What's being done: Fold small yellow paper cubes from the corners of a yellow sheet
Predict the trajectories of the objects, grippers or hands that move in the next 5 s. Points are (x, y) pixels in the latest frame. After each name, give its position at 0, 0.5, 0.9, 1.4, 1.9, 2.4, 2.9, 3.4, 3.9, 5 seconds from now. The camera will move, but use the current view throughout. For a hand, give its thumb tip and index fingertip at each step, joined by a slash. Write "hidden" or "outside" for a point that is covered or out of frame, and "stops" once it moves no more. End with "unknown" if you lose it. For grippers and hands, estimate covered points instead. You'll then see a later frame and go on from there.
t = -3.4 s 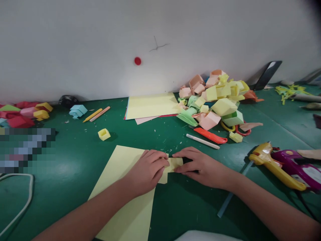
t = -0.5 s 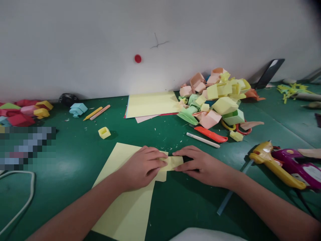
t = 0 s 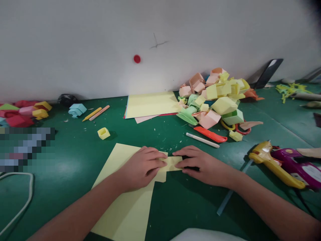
small yellow paper square: (172, 163) (171, 163) (171, 164) (170, 164) (170, 163) (172, 163) (171, 165) (169, 169) (170, 161) (172, 163)
left hand: (159, 168)/(167, 168) (159, 168)/(167, 168) (160, 169)/(169, 166) (159, 173)/(169, 168) (157, 173)/(167, 168) (161, 173)/(167, 168) (165, 172)/(170, 160) (163, 167)/(168, 159) (163, 162)/(159, 152) (166, 163)/(165, 161)
right hand: (184, 170)/(176, 170) (184, 170)/(177, 171) (184, 170)/(176, 172) (185, 169)/(178, 173) (185, 166)/(183, 170) (188, 166)/(185, 166) (183, 171)/(175, 160) (179, 170)/(174, 168) (185, 153)/(181, 155) (183, 160)/(180, 162)

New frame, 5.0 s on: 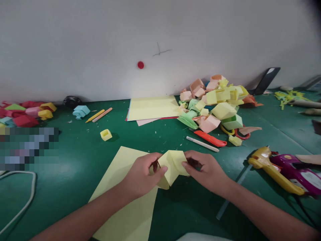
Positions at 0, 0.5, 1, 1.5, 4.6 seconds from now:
left hand: (167, 166)/(165, 163) (160, 161)/(160, 161) (161, 163)/(162, 164) (158, 160)/(163, 156) (158, 162)/(165, 156)
right hand: (183, 163)/(180, 165) (183, 163)/(181, 163) (183, 161)/(181, 162) (184, 163)/(182, 165) (212, 228)/outside

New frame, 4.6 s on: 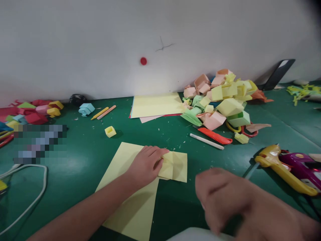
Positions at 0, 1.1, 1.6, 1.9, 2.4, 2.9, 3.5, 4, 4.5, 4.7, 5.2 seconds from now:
left hand: (161, 158)/(168, 152) (162, 158)/(168, 152) (162, 158)/(168, 152) (161, 158)/(168, 152) (163, 158)/(168, 152) (163, 157)/(168, 152) (161, 155)/(164, 154) (162, 154)/(162, 155) (163, 158)/(165, 153) (162, 157)/(164, 157) (172, 174)/(176, 165)

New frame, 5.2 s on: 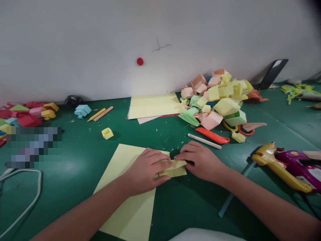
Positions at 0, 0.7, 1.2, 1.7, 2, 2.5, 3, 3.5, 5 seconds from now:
small yellow paper square: (174, 168) (173, 167) (169, 160) stops
left hand: (170, 176)/(174, 166) (169, 178)/(173, 166) (165, 167)/(170, 160) (165, 167)/(168, 164) (165, 167)/(167, 166) (165, 167)/(165, 168) (166, 166)/(165, 169) (165, 167)/(166, 167) (154, 176)/(165, 167)
right hand: (184, 161)/(175, 160) (180, 166)/(174, 159) (181, 166)/(173, 164) (182, 165)/(177, 167) (181, 164)/(177, 167) (181, 164)/(177, 167) (181, 165)/(177, 167) (182, 165)/(177, 168) (189, 159)/(183, 160)

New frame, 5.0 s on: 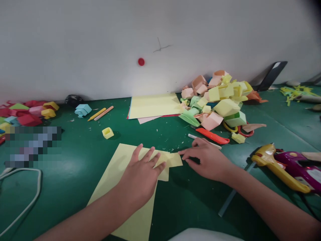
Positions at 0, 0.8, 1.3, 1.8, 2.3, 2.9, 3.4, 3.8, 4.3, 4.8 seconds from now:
small yellow paper square: (171, 160) (170, 160) (170, 159) (169, 158) (168, 159) (170, 156) (171, 153) (173, 155) (170, 153) (170, 153)
left hand: (155, 176)/(165, 167) (154, 174)/(165, 167) (161, 165)/(167, 155) (161, 162)/(164, 152) (164, 164)/(167, 165) (170, 171)/(169, 163) (168, 170)/(173, 165) (169, 175)/(177, 162) (166, 170)/(174, 171) (167, 170)/(171, 171)
right hand: (189, 159)/(183, 160) (179, 162)/(172, 153) (183, 164)/(175, 153) (181, 163)/(173, 152) (180, 166)/(172, 160) (182, 169)/(175, 156) (179, 163)/(176, 164) (180, 163)/(179, 164) (180, 163)/(178, 165) (180, 164)/(176, 166)

